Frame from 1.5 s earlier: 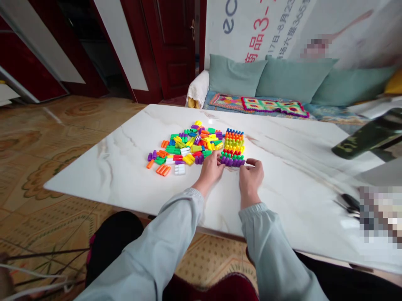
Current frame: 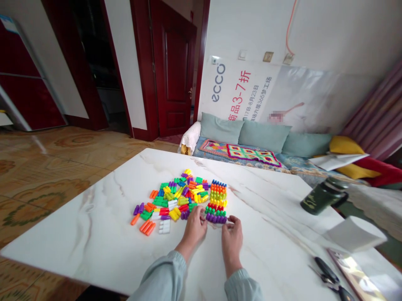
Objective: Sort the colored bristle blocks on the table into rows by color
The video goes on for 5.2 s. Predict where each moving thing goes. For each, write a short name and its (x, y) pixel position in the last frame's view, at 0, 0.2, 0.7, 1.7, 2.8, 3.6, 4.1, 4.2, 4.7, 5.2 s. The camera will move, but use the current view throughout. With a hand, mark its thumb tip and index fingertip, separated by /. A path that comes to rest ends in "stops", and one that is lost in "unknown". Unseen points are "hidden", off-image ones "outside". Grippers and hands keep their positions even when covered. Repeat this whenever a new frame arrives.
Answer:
left hand: (203, 222)/(205, 212) (200, 223)/(204, 211) (200, 220)/(204, 212) (179, 224)/(184, 212) (181, 221)/(182, 209) (181, 221)/(182, 209) (181, 221)/(182, 208) (181, 221)/(182, 209) (180, 221)/(182, 212) (177, 218)/(179, 205)
right hand: (226, 224)/(230, 218) (229, 223)/(231, 220) (224, 233)/(224, 231) (192, 230)/(193, 232) stops

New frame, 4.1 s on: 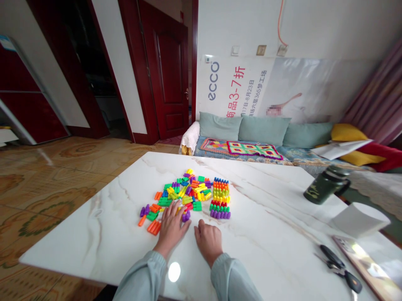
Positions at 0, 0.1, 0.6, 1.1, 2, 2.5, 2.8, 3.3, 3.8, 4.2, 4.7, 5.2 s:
red bristle block: hidden hidden hidden hidden (190, 210) (189, 220) (189, 221) (199, 221) (219, 216) (213, 217) stops
purple two-peg block: (186, 216) (186, 216) (185, 216) (182, 214) (199, 213) stops
left hand: (187, 220)/(187, 207) (186, 220)/(187, 207) (185, 219)/(187, 210) (183, 217)/(184, 204) (190, 215)/(193, 210) (187, 211)/(190, 212) (189, 224)/(193, 221) (195, 223)/(200, 217) (196, 225)/(200, 217) (195, 226)/(199, 218) (195, 225)/(200, 219) (168, 213)/(172, 208)
right hand: (199, 228)/(200, 229) (198, 227)/(200, 229) (199, 227)/(200, 230) (199, 227)/(200, 231) (199, 227)/(200, 229) (199, 226)/(200, 222) (199, 227)/(200, 218) (203, 224)/(198, 221) (223, 219)/(222, 213) (217, 218)/(215, 213) (206, 224)/(207, 229) (204, 228)/(205, 232)

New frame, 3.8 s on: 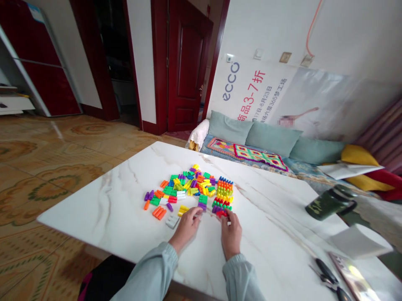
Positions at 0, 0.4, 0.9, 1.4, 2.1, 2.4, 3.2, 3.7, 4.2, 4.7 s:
red bristle block: (173, 200) (173, 200) (173, 200) (173, 199) (182, 198) (202, 213) (217, 215) (223, 217) (213, 220) (209, 222)
left hand: (199, 217)/(203, 211) (198, 218)/(203, 212) (198, 217)/(203, 212) (173, 201)/(178, 197) (181, 202)/(185, 196) (198, 213)/(205, 212) (198, 216)/(200, 213) (195, 215)/(200, 209) (191, 214)/(199, 210) (190, 217)/(199, 215)
right hand: (226, 216)/(224, 211) (220, 215)/(218, 210) (209, 218)/(209, 223) (206, 222)/(206, 226) (204, 221)/(205, 224) (203, 220)/(206, 210) (220, 218)/(219, 216) (228, 218)/(226, 215) (215, 222)/(213, 219) (208, 223)/(211, 221)

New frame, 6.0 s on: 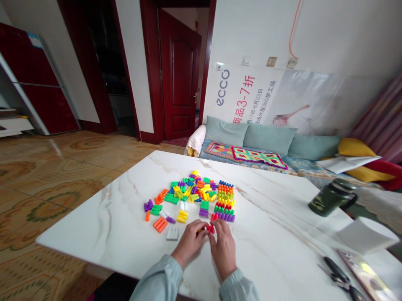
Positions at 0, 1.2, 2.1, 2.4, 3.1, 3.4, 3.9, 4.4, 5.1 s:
red bristle block: (210, 228) (224, 222) (227, 221) stops
left hand: (207, 230)/(211, 230) (207, 230)/(211, 226) (211, 228)/(217, 223) (211, 228)/(217, 224) (197, 198)/(198, 200) (200, 196)/(201, 194) (202, 200)/(200, 194) (202, 198)/(200, 194) (201, 205)/(202, 197)
right hand: (212, 232)/(209, 225) (227, 223)/(229, 221) (230, 224)/(228, 222) (230, 224)/(229, 222) (211, 235)/(213, 240) stops

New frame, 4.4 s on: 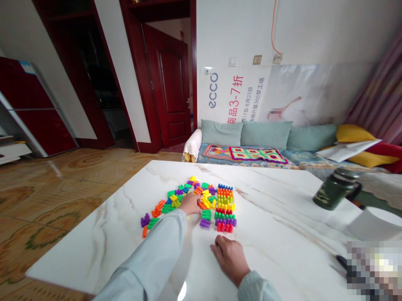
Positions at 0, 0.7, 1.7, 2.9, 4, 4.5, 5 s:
red bristle block: hidden hidden (208, 231) (209, 243) (237, 229) stops
blue bristle block: hidden hidden (217, 241) (182, 239) stops
left hand: (202, 205)/(199, 201) (201, 213)/(201, 204) (213, 236)/(213, 229) (205, 241)/(210, 241) (206, 244)/(210, 248) (199, 240)/(202, 225) (204, 248)/(210, 237)
right hand: (214, 245)/(217, 249) (214, 244)/(217, 249) (217, 243)/(214, 236) (208, 246)/(205, 245) (238, 233)/(240, 229) (216, 241)/(213, 241) (216, 242)/(213, 241)

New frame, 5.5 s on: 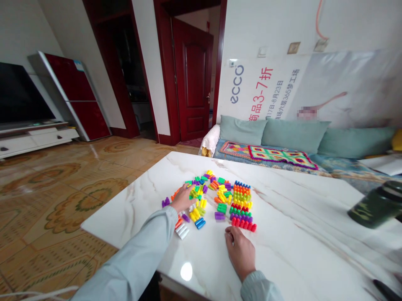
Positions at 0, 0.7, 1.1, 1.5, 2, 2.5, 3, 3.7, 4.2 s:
white three-peg block: (182, 231) (182, 231) (182, 231) (186, 230) (189, 209) (225, 229) (236, 229) stops
left hand: (195, 200)/(197, 188) (193, 195)/(198, 192) (180, 222)/(185, 213) (187, 235)/(189, 220) (187, 207)/(188, 209) (223, 232)/(223, 230) (221, 229)/(230, 221) (221, 230)/(229, 220) (214, 223)/(221, 219)
right hand: (230, 234)/(227, 234) (230, 235)/(227, 235) (230, 234)/(227, 235) (229, 234)/(227, 235) (229, 234)/(227, 235) (227, 232)/(226, 231) (239, 230)/(241, 228) (239, 230)/(239, 228) (240, 228)/(242, 232)

